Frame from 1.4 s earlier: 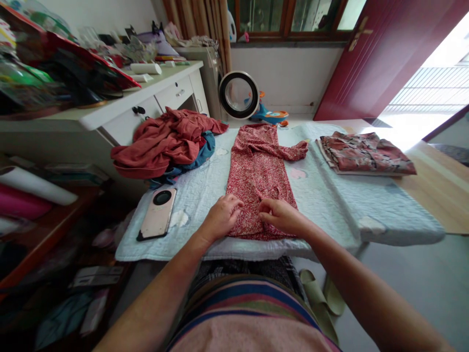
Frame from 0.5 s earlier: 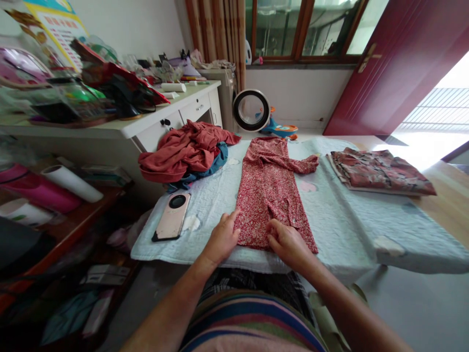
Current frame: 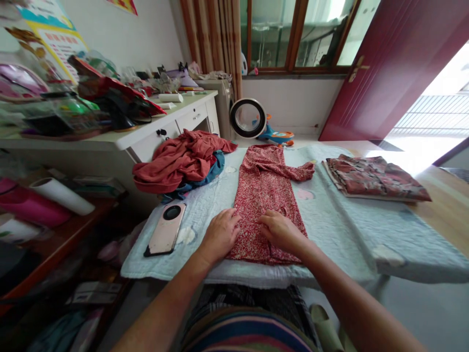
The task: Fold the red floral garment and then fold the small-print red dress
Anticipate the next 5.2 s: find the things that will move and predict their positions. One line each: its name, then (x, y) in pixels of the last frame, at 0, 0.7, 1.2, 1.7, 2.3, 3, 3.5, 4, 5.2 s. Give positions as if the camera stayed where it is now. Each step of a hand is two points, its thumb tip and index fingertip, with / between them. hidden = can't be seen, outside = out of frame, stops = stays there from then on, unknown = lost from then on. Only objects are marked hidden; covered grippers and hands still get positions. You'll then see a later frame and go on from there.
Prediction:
left hand: (238, 231)/(242, 222) (247, 226)/(250, 222) (247, 185)/(251, 180) (250, 181)/(251, 175) (248, 171)/(252, 172) (253, 155)/(256, 151) unknown
right hand: (263, 229)/(261, 233) (282, 212)/(278, 214) (311, 174)/(306, 171) unknown

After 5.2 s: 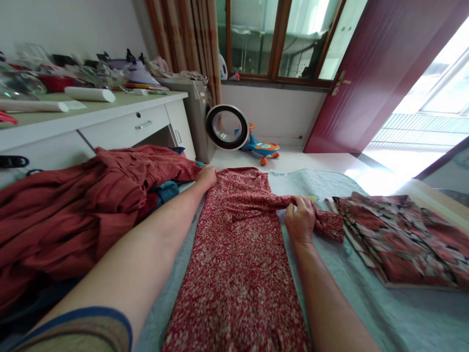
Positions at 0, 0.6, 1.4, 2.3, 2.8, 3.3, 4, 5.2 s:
small-print red dress: (240, 253) (239, 257) (239, 259) (241, 260) (240, 264) (240, 262) (241, 262) (239, 266)
left hand: (216, 177)/(216, 174) (230, 206)/(228, 196) (234, 192)/(228, 185) (237, 192)/(227, 184) unknown
right hand: (293, 204)/(288, 199) (289, 209)/(285, 203) (323, 206)/(316, 200) (352, 199)/(347, 194) (324, 208)/(323, 211) (320, 219)/(319, 219) (340, 217)/(333, 214) (284, 233)/(278, 236)

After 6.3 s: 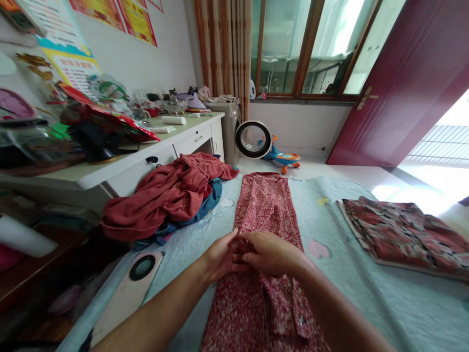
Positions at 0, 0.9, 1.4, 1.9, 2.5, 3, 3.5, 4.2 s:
small-print red dress: (262, 252) (262, 262) (261, 263) (262, 266) (265, 257) (261, 247) stops
left hand: (238, 230)/(249, 240) (248, 288)/(246, 249) (237, 301)/(241, 279) (240, 302)/(246, 281) (250, 203)/(256, 200) (255, 190)/(263, 185) (256, 185)/(256, 186) (249, 181)/(251, 179)
right hand: (247, 256)/(241, 250) (270, 291)/(258, 261) (263, 298)/(258, 297) (282, 261)/(277, 262) (283, 212)/(281, 212) (278, 211)/(277, 210) (279, 210)/(277, 213) (280, 212)/(280, 216)

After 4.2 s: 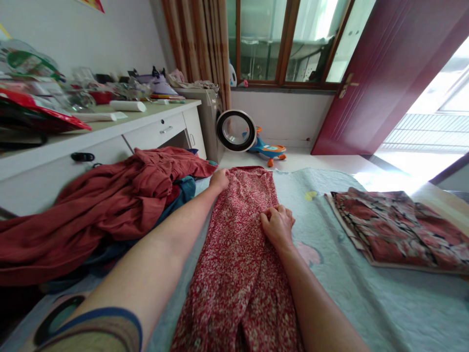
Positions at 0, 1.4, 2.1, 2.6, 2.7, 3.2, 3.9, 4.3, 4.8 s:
small-print red dress: (243, 252) (245, 264) (247, 274) (241, 295) (240, 296) (240, 289) (236, 296) (239, 284) (237, 292)
left hand: (228, 178)/(230, 175) (237, 205)/(237, 196) outside/(223, 328) outside/(213, 347) outside/(214, 348) outside/(216, 348) outside outside outside
right hand: (264, 213)/(264, 217) (261, 218)/(260, 216) (263, 220)/(261, 215) (258, 314)/(250, 316) (257, 320)/(246, 313) (250, 341)/(227, 326) (249, 336)/(240, 338) (249, 331)/(242, 339) outside

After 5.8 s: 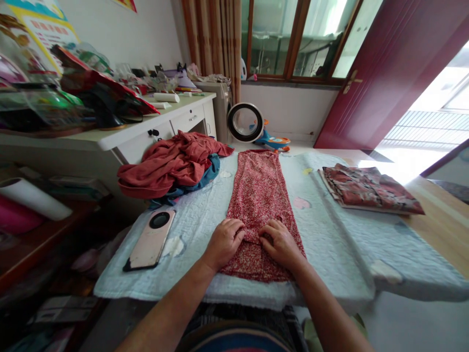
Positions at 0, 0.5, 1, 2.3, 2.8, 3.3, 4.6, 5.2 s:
left hand: (244, 232)/(247, 230) (244, 211)/(246, 211) (241, 210)/(243, 209) (236, 208)/(240, 210) (236, 209)/(240, 209) (237, 210)/(241, 208) (262, 221)/(260, 204) (261, 218)/(260, 204)
right hand: (262, 238)/(260, 238) (259, 238)/(259, 239) (259, 238)/(259, 238) (261, 240)/(258, 236) (257, 210)/(254, 206) (252, 215)/(251, 203) (268, 207)/(264, 207) (260, 186)/(260, 180)

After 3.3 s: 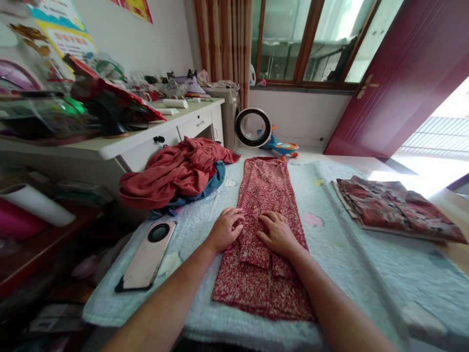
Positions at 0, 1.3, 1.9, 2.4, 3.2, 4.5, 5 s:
left hand: (241, 225)/(246, 224) (268, 239)/(266, 219) (267, 236)/(267, 219) (252, 181)/(255, 181) (255, 172)/(257, 171) (260, 173)/(259, 168) (275, 226)/(278, 212)
right hand: (258, 232)/(257, 218) (275, 223)/(271, 223) (267, 198)/(268, 191) (267, 199)/(269, 192) (270, 198)/(271, 192) (271, 199)/(271, 192) (283, 197)/(277, 195)

